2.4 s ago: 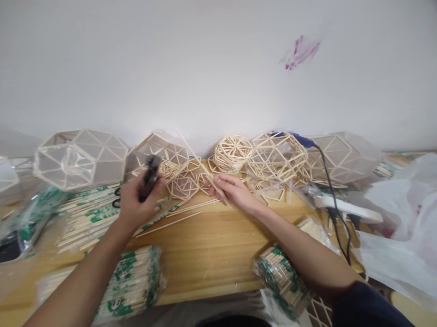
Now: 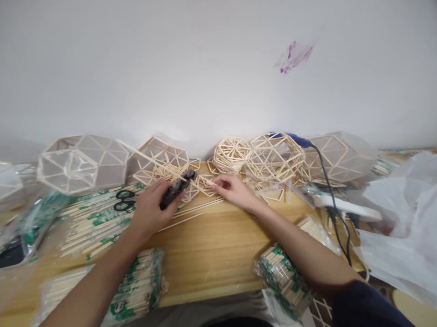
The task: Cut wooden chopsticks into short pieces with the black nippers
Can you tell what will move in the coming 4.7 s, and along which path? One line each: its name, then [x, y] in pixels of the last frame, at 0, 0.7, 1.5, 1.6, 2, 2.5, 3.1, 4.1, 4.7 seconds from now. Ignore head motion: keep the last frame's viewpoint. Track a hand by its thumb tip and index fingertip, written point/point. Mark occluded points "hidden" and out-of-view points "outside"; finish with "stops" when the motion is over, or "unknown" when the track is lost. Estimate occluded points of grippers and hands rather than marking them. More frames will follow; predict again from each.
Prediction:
black nippers: [178, 188] [196, 199] [199, 205] [199, 205] [197, 201] [184, 187] [172, 178] [190, 195] [179, 183]
small bunch of wooden chopsticks: [195, 182] [205, 187] [208, 189] [208, 189] [210, 183] [207, 188] [181, 204] [191, 219] [183, 210]
left hand: [182, 192]/[176, 193] [198, 209]/[186, 208] [200, 207]/[187, 213] [200, 208]/[187, 214] [196, 205]/[181, 211] [190, 196]/[185, 199] [187, 193]/[181, 196] [199, 213]/[194, 215] [192, 199]/[184, 204]
right hand: [209, 187]/[210, 189] [203, 198]/[202, 197] [204, 194]/[205, 197] [204, 194]/[206, 197] [207, 189]/[209, 191] [205, 195]/[206, 198] [203, 231]/[196, 221] [203, 200]/[205, 190] [211, 180]/[212, 181]

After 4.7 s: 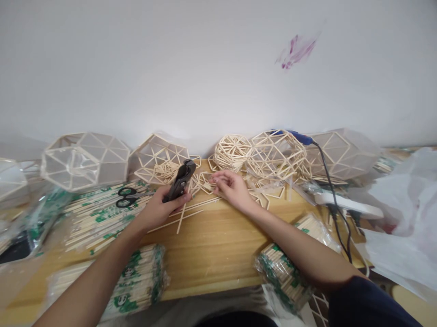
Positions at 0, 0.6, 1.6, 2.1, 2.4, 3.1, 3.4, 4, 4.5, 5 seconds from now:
black nippers: [180, 180] [137, 166] [136, 167] [162, 174] [168, 176] [187, 185] [186, 187] [188, 187] [191, 192] [191, 193]
small bunch of wooden chopsticks: [184, 207] [164, 190] [191, 187] [195, 192] [201, 187] [214, 183] [214, 185] [208, 182] [202, 187] [200, 186]
left hand: [193, 196]/[185, 201] [168, 174]/[163, 178] [167, 173]/[165, 176] [185, 184]/[182, 189] [185, 187]/[184, 185] [188, 193]/[185, 190] [188, 193]/[186, 188] [187, 195]/[187, 187] [183, 202]/[191, 187] [186, 201]/[190, 194]
right hand: [211, 177]/[212, 179] [211, 183]/[210, 185] [203, 191]/[207, 205] [201, 193]/[204, 206] [206, 183]/[203, 197] [213, 177]/[207, 189] [212, 178]/[205, 192] [210, 180]/[203, 194] [208, 189]/[203, 203] [209, 189]/[206, 204]

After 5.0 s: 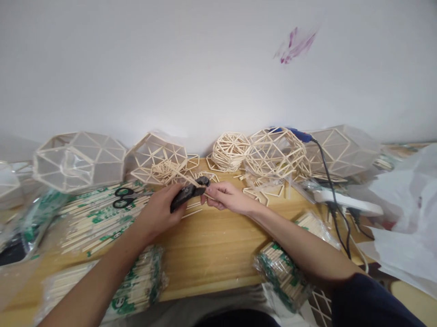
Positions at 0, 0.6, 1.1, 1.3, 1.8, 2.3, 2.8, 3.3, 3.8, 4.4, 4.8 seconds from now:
black nippers: [189, 193] [190, 194] [173, 181] [175, 179] [180, 184] [159, 173] [161, 175] [163, 175] stops
small bunch of wooden chopsticks: [198, 185] [203, 190] [215, 182] [222, 186] [208, 214] [189, 208] stops
pair of long wooden chopsticks: [193, 206] [193, 206] [193, 206] [193, 206] [193, 206] [193, 206] [193, 206] [195, 196] stops
small hexagonal stick frame: [206, 182] [206, 182] [206, 182] [206, 182] [206, 182] [206, 182] [206, 182] [206, 171] stops
left hand: [184, 201]/[188, 194] [184, 202]/[188, 196] [178, 185]/[176, 183] [181, 187]/[176, 190] [194, 196]/[191, 197] [180, 186]/[175, 195] stops
right hand: [206, 189]/[204, 204] [207, 190]/[207, 208] [209, 186]/[215, 187] [211, 178]/[213, 183] [195, 210]/[200, 207] [215, 173]/[217, 181] [206, 204]/[210, 207] [212, 191]/[206, 192] [225, 182]/[218, 183] [228, 183]/[223, 180] [227, 185]/[222, 181]

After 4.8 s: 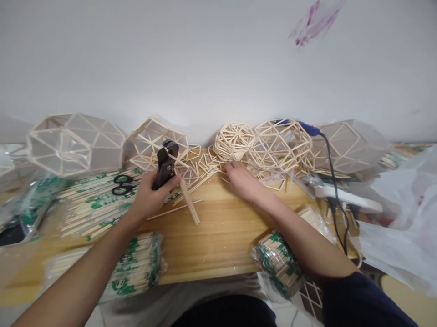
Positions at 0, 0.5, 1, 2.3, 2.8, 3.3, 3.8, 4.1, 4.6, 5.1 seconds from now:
black nippers: [165, 163] [165, 165] [163, 166] [148, 164] [152, 165] [153, 164] [154, 166] [147, 167] [150, 166] [150, 166]
small bunch of wooden chopsticks: [188, 197] [188, 197] [186, 197] [176, 186] stops
small hexagonal stick frame: [207, 162] [207, 162] [207, 162] [207, 162] [207, 162] [204, 161] [191, 160] [173, 154] [173, 153] [172, 157]
left hand: [180, 176]/[176, 182] [182, 177]/[176, 183] [178, 176]/[174, 182] [166, 171]/[162, 179] [166, 171]/[165, 175] [168, 172]/[166, 175] [168, 173]/[165, 178] [165, 172]/[161, 179] [167, 172]/[157, 184] [167, 172]/[162, 180]
right hand: [228, 177]/[223, 173] [224, 178]/[222, 181] [214, 158]/[217, 161] [209, 173]/[208, 176] [208, 172]/[207, 172] [206, 175]/[206, 174] [186, 152]/[186, 155] [169, 144]/[163, 148] [163, 148]/[165, 141] [188, 144]/[191, 143]

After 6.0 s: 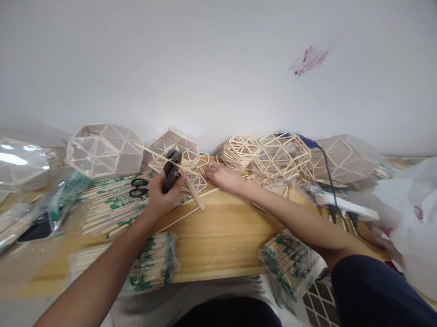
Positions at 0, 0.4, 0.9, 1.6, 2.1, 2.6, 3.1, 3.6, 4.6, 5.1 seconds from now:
black nippers: [171, 171] [172, 171] [172, 171] [173, 171] [173, 171] [173, 171] [174, 171] [174, 171] [159, 160] [163, 161]
left hand: [185, 176]/[181, 181] [185, 177]/[180, 183] [185, 177]/[179, 184] [185, 176]/[180, 183] [186, 176]/[180, 183] [185, 177]/[182, 181] [186, 177]/[181, 183] [186, 177]/[181, 182] [179, 168]/[178, 168] [183, 170]/[181, 171]
right hand: [206, 180]/[207, 181] [215, 184]/[211, 187] [206, 186]/[206, 186] [212, 184]/[209, 188] [210, 178]/[207, 175] [209, 182]/[206, 183] [215, 179]/[215, 177] [213, 167]/[211, 166] [194, 157]/[190, 155] [181, 162]/[183, 165]

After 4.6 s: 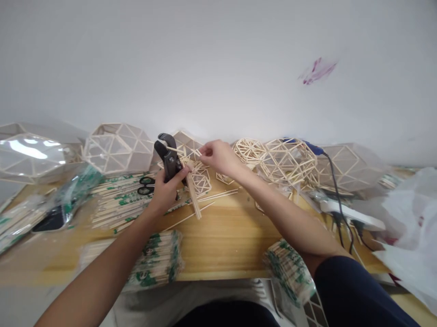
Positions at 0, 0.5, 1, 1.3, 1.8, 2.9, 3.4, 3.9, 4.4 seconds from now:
black nippers: [169, 160] [174, 160] [186, 164] [186, 165] [179, 161] [185, 162] stops
small bunch of wooden chopsticks: [193, 193] [195, 194] [191, 202] [189, 202] [189, 197] stops
left hand: [188, 168]/[186, 168] [192, 170]/[190, 171] [200, 175]/[196, 177] [200, 176]/[196, 178] [196, 170]/[190, 173] [198, 173]/[194, 177] stops
right hand: [202, 159]/[199, 156] [191, 162]/[192, 165] [121, 113]/[115, 103] [112, 109]/[114, 109] [216, 160]/[217, 164] [228, 181]/[230, 183] [229, 185]/[230, 183] [228, 183]/[228, 184] [226, 179]/[226, 182]

